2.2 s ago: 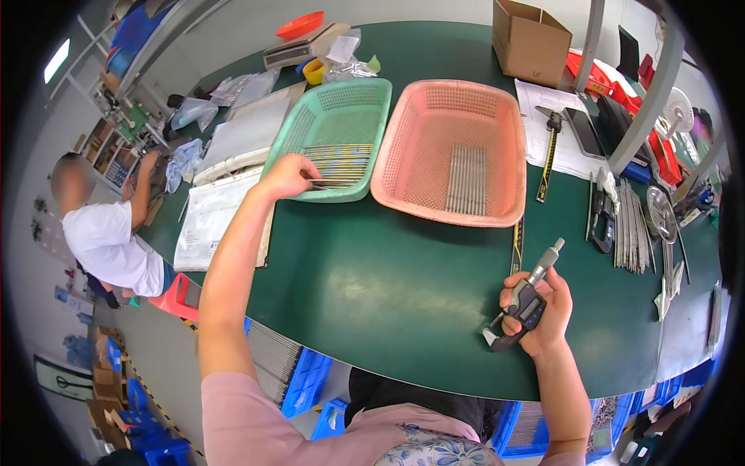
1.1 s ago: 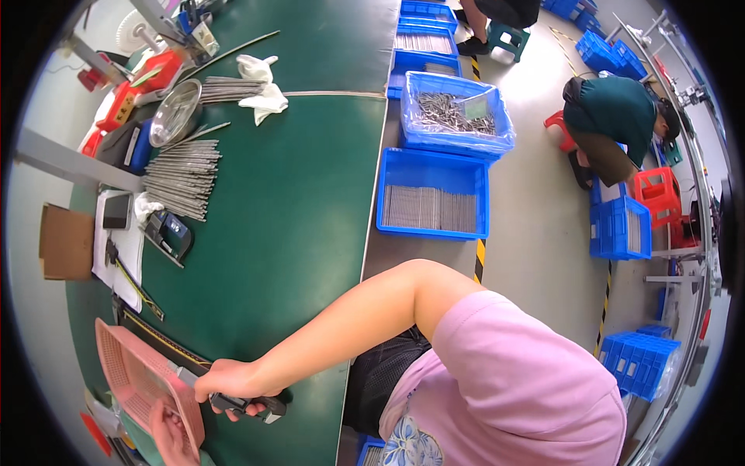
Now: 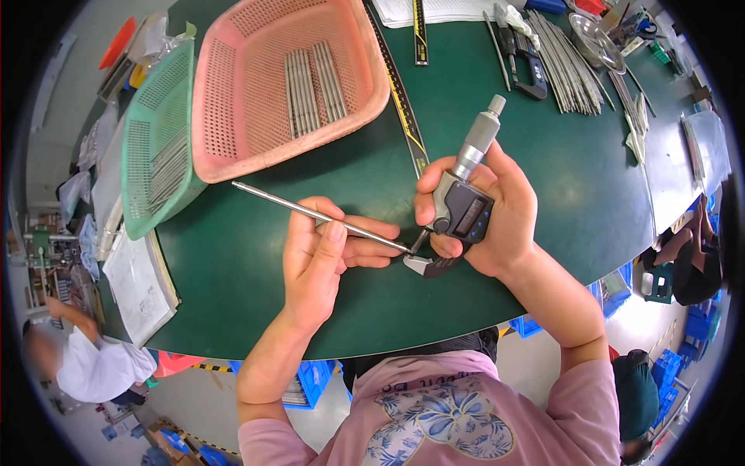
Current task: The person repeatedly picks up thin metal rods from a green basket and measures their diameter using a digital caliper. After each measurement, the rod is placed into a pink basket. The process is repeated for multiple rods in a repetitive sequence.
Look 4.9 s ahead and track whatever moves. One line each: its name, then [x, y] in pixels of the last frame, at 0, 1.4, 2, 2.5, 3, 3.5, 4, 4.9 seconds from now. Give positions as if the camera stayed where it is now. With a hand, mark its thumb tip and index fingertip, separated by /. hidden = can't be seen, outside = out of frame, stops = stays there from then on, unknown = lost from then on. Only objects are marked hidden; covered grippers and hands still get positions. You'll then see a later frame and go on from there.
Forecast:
digital micrometer: [461, 205] [451, 212] [455, 217] [451, 216] [452, 218] [452, 182] [438, 205] [457, 211]
thin metal rod: [320, 217] [324, 242] [325, 242] [321, 251] [325, 248] [382, 220] [313, 242] [325, 234]
left hand: [333, 220]/[340, 211] [397, 269]/[389, 255] [394, 266]/[386, 253] [393, 272]/[387, 260] [391, 268]/[387, 256] [355, 275]/[364, 246] [348, 254]/[342, 213] [358, 239]/[371, 238]
right hand: [497, 133]/[429, 183] [478, 139]/[417, 198] [481, 137]/[416, 203] [475, 139]/[415, 205] [477, 136]/[414, 207] [425, 182]/[418, 170] [408, 212]/[407, 198] [488, 136]/[425, 196]

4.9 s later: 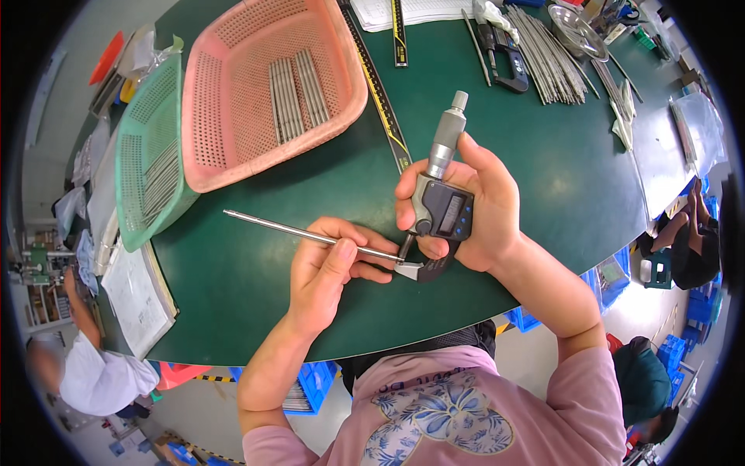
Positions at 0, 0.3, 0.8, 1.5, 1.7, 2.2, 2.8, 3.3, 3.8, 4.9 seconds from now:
thin metal rod: [314, 236] [315, 235] [315, 236] [317, 248] [317, 244] [315, 249] [314, 255] [313, 257] [318, 252] [168, 167]
left hand: [346, 240]/[360, 239] [344, 240]/[358, 239] [364, 250]/[366, 240] [379, 263]/[373, 250] [378, 258]/[373, 251] [377, 262]/[373, 253] [381, 273]/[377, 257] [378, 269]/[373, 261] [379, 266]/[376, 257] [146, 189]/[152, 172]
right hand: [468, 131]/[409, 194] [460, 133]/[407, 198] [473, 129]/[405, 196] [460, 131]/[404, 201] [462, 130]/[404, 202] [453, 133]/[397, 200] [456, 131]/[402, 209] [455, 134]/[398, 206] [459, 133]/[402, 206] [455, 138]/[405, 188]

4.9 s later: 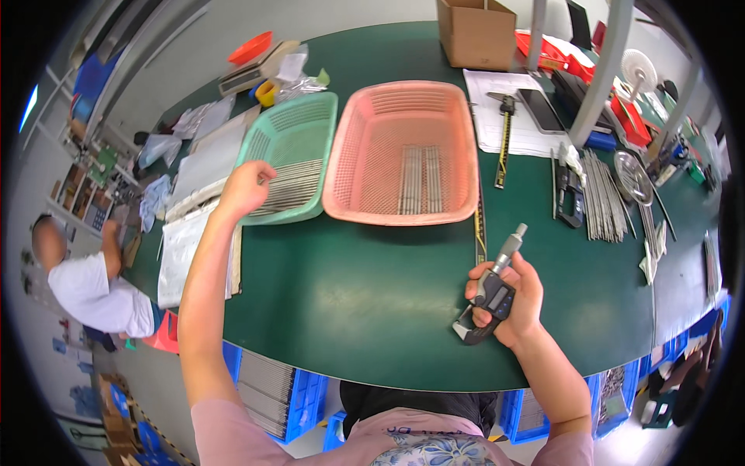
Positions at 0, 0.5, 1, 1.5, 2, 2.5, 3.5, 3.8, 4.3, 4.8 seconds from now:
thin metal rod: hidden [403, 179] [402, 202] [408, 276] [411, 279] [406, 284] [405, 289] stops
left hand: [267, 183]/[278, 174] [407, 193]/[390, 197] [409, 203]/[412, 208] [425, 283]/[427, 282] [427, 286]/[429, 285] [437, 303]/[425, 290] [446, 322]/[442, 308] [446, 325]/[443, 309] [446, 318]/[441, 309] [446, 324]/[443, 312]
right hand: [521, 250]/[478, 275] [503, 265]/[467, 280] [534, 248]/[481, 271] [541, 246]/[489, 269] [540, 244]/[486, 274] [528, 245]/[479, 274] stops

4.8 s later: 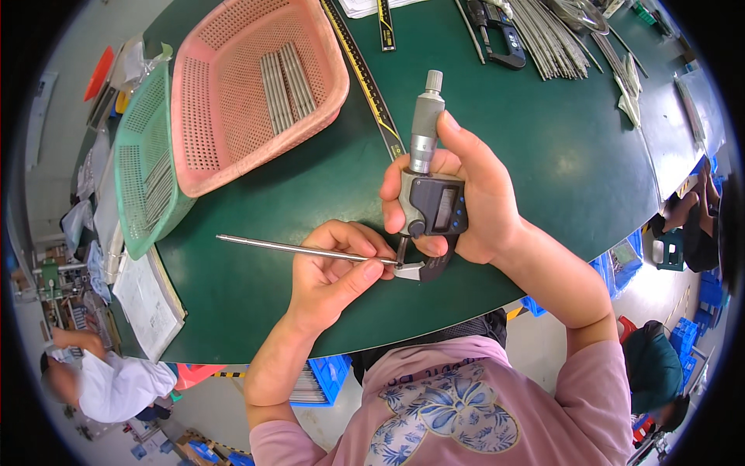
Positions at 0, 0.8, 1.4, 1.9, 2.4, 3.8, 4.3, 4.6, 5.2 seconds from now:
digital micrometer: [432, 202] [419, 202] [434, 178] [414, 224] [437, 184] [454, 176] [427, 166] [435, 173] [414, 177]
thin metal rod: [307, 249] [257, 235] [328, 238] [299, 221] [305, 176] [367, 170] [323, 185] [329, 189] [295, 211]
left hand: [379, 264]/[367, 250] [327, 253]/[324, 241] [279, 314]/[282, 215] [376, 225]/[378, 211] [372, 177]/[372, 175] [412, 216]/[407, 217] [388, 201]/[387, 203] [392, 204]/[393, 204] [357, 215]/[363, 212]
right hand: [450, 111]/[392, 195] [438, 116]/[377, 194] [395, 177]/[396, 170] [399, 220]/[398, 210] [439, 118]/[407, 154] [459, 119]/[426, 148] [430, 114]/[397, 143] [447, 121]/[411, 146] [435, 98]/[383, 151]

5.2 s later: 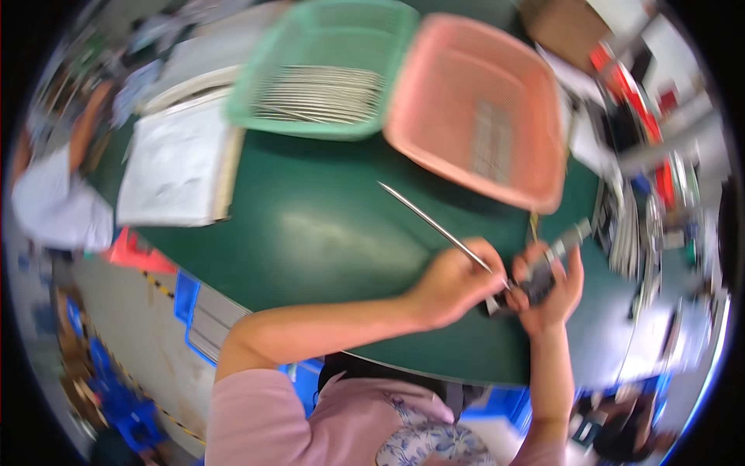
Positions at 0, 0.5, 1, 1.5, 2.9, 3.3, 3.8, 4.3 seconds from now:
thin metal rod: [447, 234] [457, 252] [458, 253] [461, 253] [462, 254] [461, 252] [459, 254] [453, 255]
left hand: [500, 277]/[499, 276] [490, 294]/[488, 290] [488, 298]/[488, 293] [488, 298]/[488, 293] [483, 299]/[482, 283] [488, 292]/[477, 281] [482, 299]/[481, 284] [476, 303]/[479, 286]
right hand: [578, 245]/[535, 250] [569, 251]/[533, 265] [574, 248]/[531, 265] [578, 249]/[527, 267] [574, 248]/[526, 265] stops

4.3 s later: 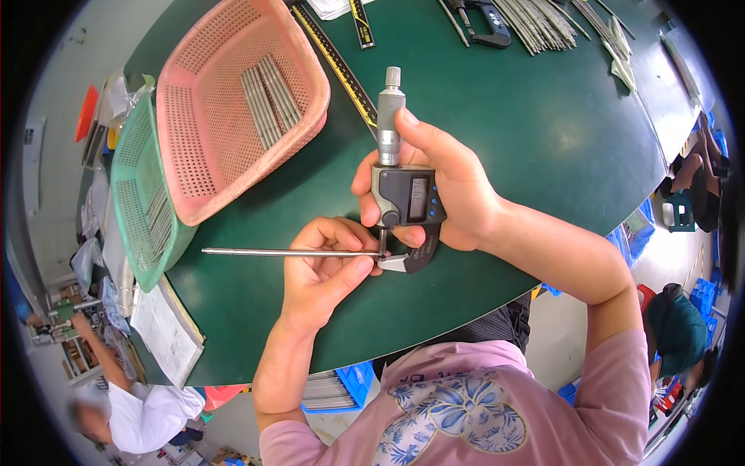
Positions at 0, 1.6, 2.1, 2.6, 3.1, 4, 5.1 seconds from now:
digital micrometer: [405, 193] [418, 179] [408, 188] [398, 181] [382, 182] [411, 177] [411, 186]
thin metal rod: [292, 253] [180, 231] hidden hidden hidden hidden hidden
thin metal rod: hidden hidden hidden hidden [218, 118] [313, 283] [307, 260]
left hand: [368, 262]/[355, 246] [175, 243]/[171, 238] [165, 238]/[165, 234] [269, 119]/[252, 133] [215, 103]/[218, 113] [344, 294]/[336, 273] [342, 256]/[353, 245]
right hand: [411, 105]/[365, 188] [429, 99]/[383, 163] [409, 116]/[367, 180] [384, 135]/[354, 175] [376, 132]/[350, 174] [411, 128]/[372, 164] [420, 103]/[372, 175]

